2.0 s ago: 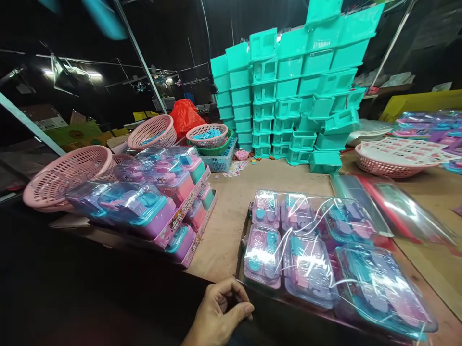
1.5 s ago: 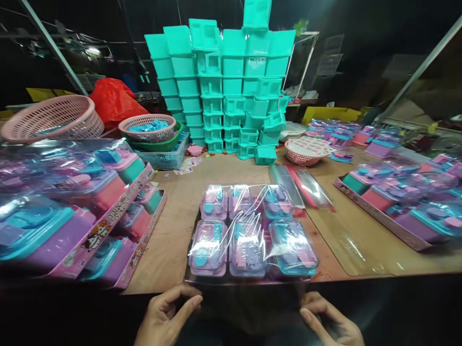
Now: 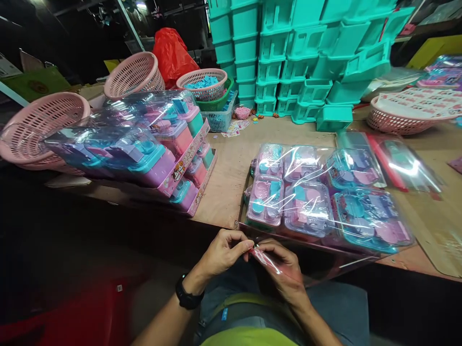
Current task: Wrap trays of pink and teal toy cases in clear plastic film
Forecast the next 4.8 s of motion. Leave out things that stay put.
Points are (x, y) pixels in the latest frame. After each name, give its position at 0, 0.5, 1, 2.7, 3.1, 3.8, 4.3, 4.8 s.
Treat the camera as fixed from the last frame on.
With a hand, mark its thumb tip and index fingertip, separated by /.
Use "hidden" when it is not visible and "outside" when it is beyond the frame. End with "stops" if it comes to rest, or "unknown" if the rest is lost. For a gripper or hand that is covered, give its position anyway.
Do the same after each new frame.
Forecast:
red adhesive backing strip: (269, 261) (285, 258) (285, 262) (369, 294) hidden hidden hidden hidden
right hand: (255, 253)/(254, 255) (262, 256)/(260, 255) (257, 252)/(253, 252) (378, 318)/(375, 317) outside (375, 287)/(372, 296) (360, 282)/(358, 287) (369, 289)/(360, 280)

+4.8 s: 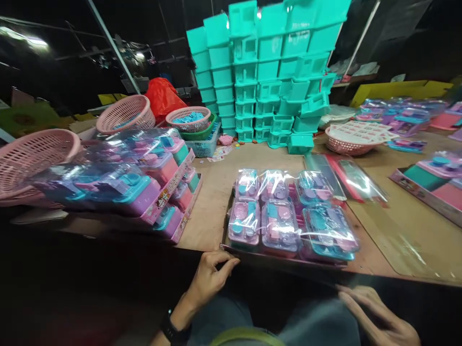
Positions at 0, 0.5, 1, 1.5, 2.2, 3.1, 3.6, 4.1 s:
clear plastic film bag: (283, 223) (282, 215) (282, 215) (282, 215) (282, 214) (281, 210) stops
left hand: (237, 258)/(235, 277) (236, 255)/(240, 262) (233, 253)/(236, 264) (233, 254)/(237, 262) (231, 247)/(227, 258) (271, 268)/(281, 258) (275, 270)/(283, 257) (242, 254)/(244, 253)
right hand: (342, 301)/(335, 293) (332, 279)/(330, 276) (331, 277)/(332, 279) (331, 277)/(332, 279) (338, 271)/(341, 281) (303, 269)/(296, 265) (296, 258)/(290, 261) (318, 258)/(311, 258)

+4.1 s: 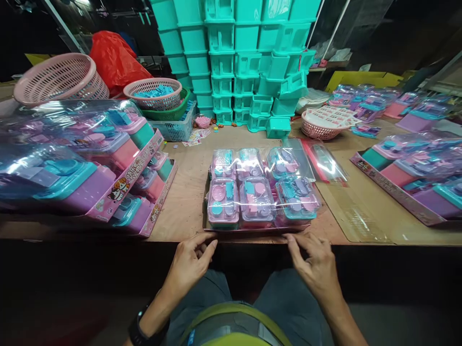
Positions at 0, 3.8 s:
tray of pink and teal toy cases: (257, 191) (245, 225)
clear plastic film bag: (257, 191) (245, 217)
left hand: (218, 240)/(220, 239) (171, 265)/(179, 233)
right hand: (288, 236)/(282, 236) (287, 246)/(281, 221)

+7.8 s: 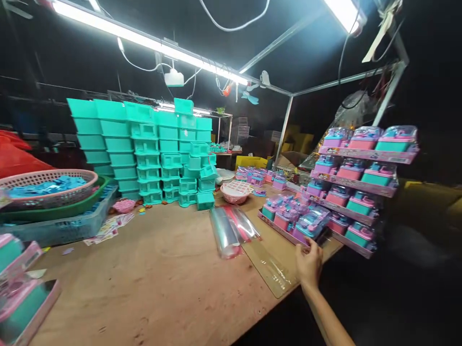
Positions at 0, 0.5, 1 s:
tray of pink and teal toy cases: (292, 221) (292, 223) (298, 236)
right hand: (297, 242)/(300, 237) (313, 239)/(316, 240) (317, 259)/(321, 258)

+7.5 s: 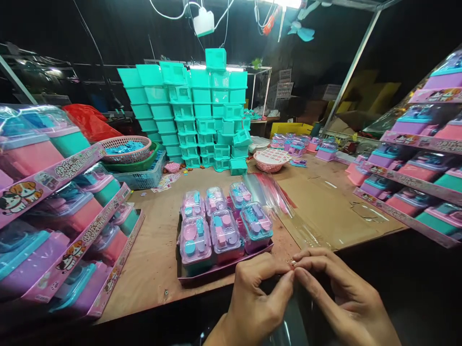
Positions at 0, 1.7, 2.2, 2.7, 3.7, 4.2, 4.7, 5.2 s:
clear plastic film bag: (292, 312) outside outside outside (428, 341) (379, 336) (334, 341) (337, 298)
red adhesive backing strip: (292, 266) hidden (454, 314) (426, 305) hidden hidden hidden hidden
left hand: (294, 270)/(303, 280) outside outside (375, 286)/(383, 275) (351, 248)/(349, 247) (382, 242)/(364, 248) (414, 263)/(405, 277) (300, 306)/(311, 256)

